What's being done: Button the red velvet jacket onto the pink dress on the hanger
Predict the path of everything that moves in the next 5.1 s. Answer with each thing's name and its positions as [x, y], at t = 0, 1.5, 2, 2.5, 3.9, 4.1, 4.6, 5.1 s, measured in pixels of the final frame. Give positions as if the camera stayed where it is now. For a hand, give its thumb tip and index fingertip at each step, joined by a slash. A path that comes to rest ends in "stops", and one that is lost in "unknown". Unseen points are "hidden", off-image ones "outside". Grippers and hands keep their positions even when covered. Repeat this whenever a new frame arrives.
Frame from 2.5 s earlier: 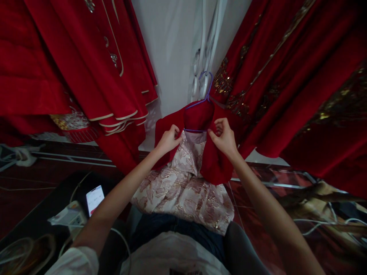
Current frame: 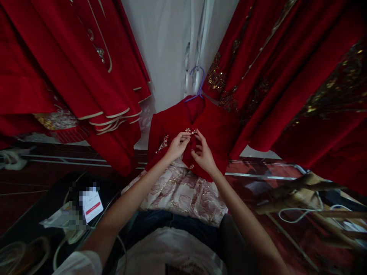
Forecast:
left hand: [189, 139]/[191, 136] [183, 151]/[185, 148] [166, 141]/[164, 137] [166, 135]/[167, 137] [163, 158]/[160, 154] [166, 155]/[164, 152] [175, 160]/[177, 154] [175, 161]/[174, 157]
right hand: [192, 150]/[197, 131] [185, 155]/[188, 150] [187, 149]/[190, 145] [172, 138]/[174, 135] [189, 161]/[190, 158] [184, 164]/[187, 157] [185, 163]/[186, 158] [179, 157]/[180, 153]

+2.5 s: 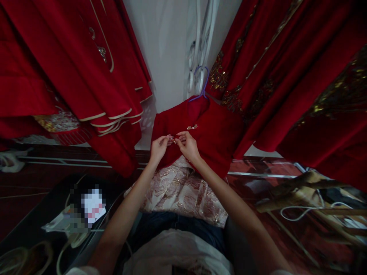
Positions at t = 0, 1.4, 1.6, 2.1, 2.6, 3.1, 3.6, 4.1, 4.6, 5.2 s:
left hand: [170, 136]/[171, 138] [168, 159]/[164, 155] [170, 156]/[168, 153] [179, 160]/[181, 154] [180, 162]/[178, 158] [180, 161]/[178, 157] [180, 162]/[180, 158] [175, 161]/[172, 154] [181, 164]/[181, 162] [184, 160]/[183, 160]
right hand: [177, 139]/[178, 136] [193, 161]/[194, 158] [189, 164]/[192, 158] [190, 164]/[192, 158] [184, 158]/[185, 154] [185, 158]/[186, 153] [184, 157]/[183, 155] [194, 151]/[194, 148] [206, 145]/[206, 143] [208, 146]/[207, 145]

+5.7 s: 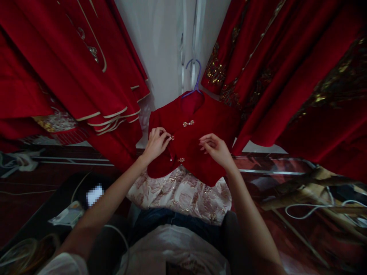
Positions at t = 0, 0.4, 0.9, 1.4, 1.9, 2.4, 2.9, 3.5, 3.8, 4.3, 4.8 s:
red velvet jacket: [189, 137] [189, 137] [189, 138] [184, 141] [189, 110] [191, 116] [160, 140] stops
pink brocade dress: [182, 194] [182, 194] [182, 194] [182, 194] [182, 194] [186, 169] [187, 168] [187, 175] stops
left hand: [170, 139]/[171, 136] [176, 132]/[177, 131] [191, 125]/[190, 123] [189, 127]/[186, 127] [172, 113]/[170, 107] [165, 117]/[166, 115] [153, 114]/[155, 120] [189, 138]/[190, 139] [199, 142]/[199, 142] [193, 145]/[192, 148] [196, 148]/[195, 149]
right hand: [201, 143]/[202, 141] [200, 144]/[200, 142] [199, 144]/[199, 142] [182, 118]/[184, 110] [220, 105]/[221, 112] [229, 105]/[232, 116] [249, 116]/[247, 119] [226, 132]/[224, 134] [226, 133]/[225, 134] [259, 133]/[255, 133] [248, 109]/[244, 112]

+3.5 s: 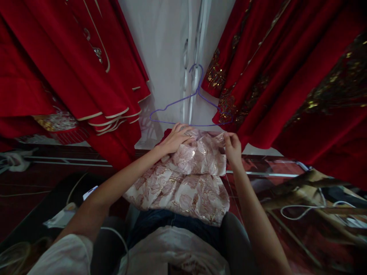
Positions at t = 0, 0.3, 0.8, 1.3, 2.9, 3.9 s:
red velvet jacket: [166, 137] [166, 137] [166, 137] [166, 137] [166, 137] [156, 155]
left hand: [190, 140]/[191, 140] [200, 143]/[199, 143] [194, 146]/[193, 149] [198, 149]/[196, 150] [164, 109]/[163, 113] [168, 143]/[165, 142]
right hand: [226, 134]/[224, 136] [227, 135]/[225, 136] [257, 136]/[253, 136] [247, 113]/[243, 115] [227, 113]/[227, 114] [227, 113]/[226, 114]

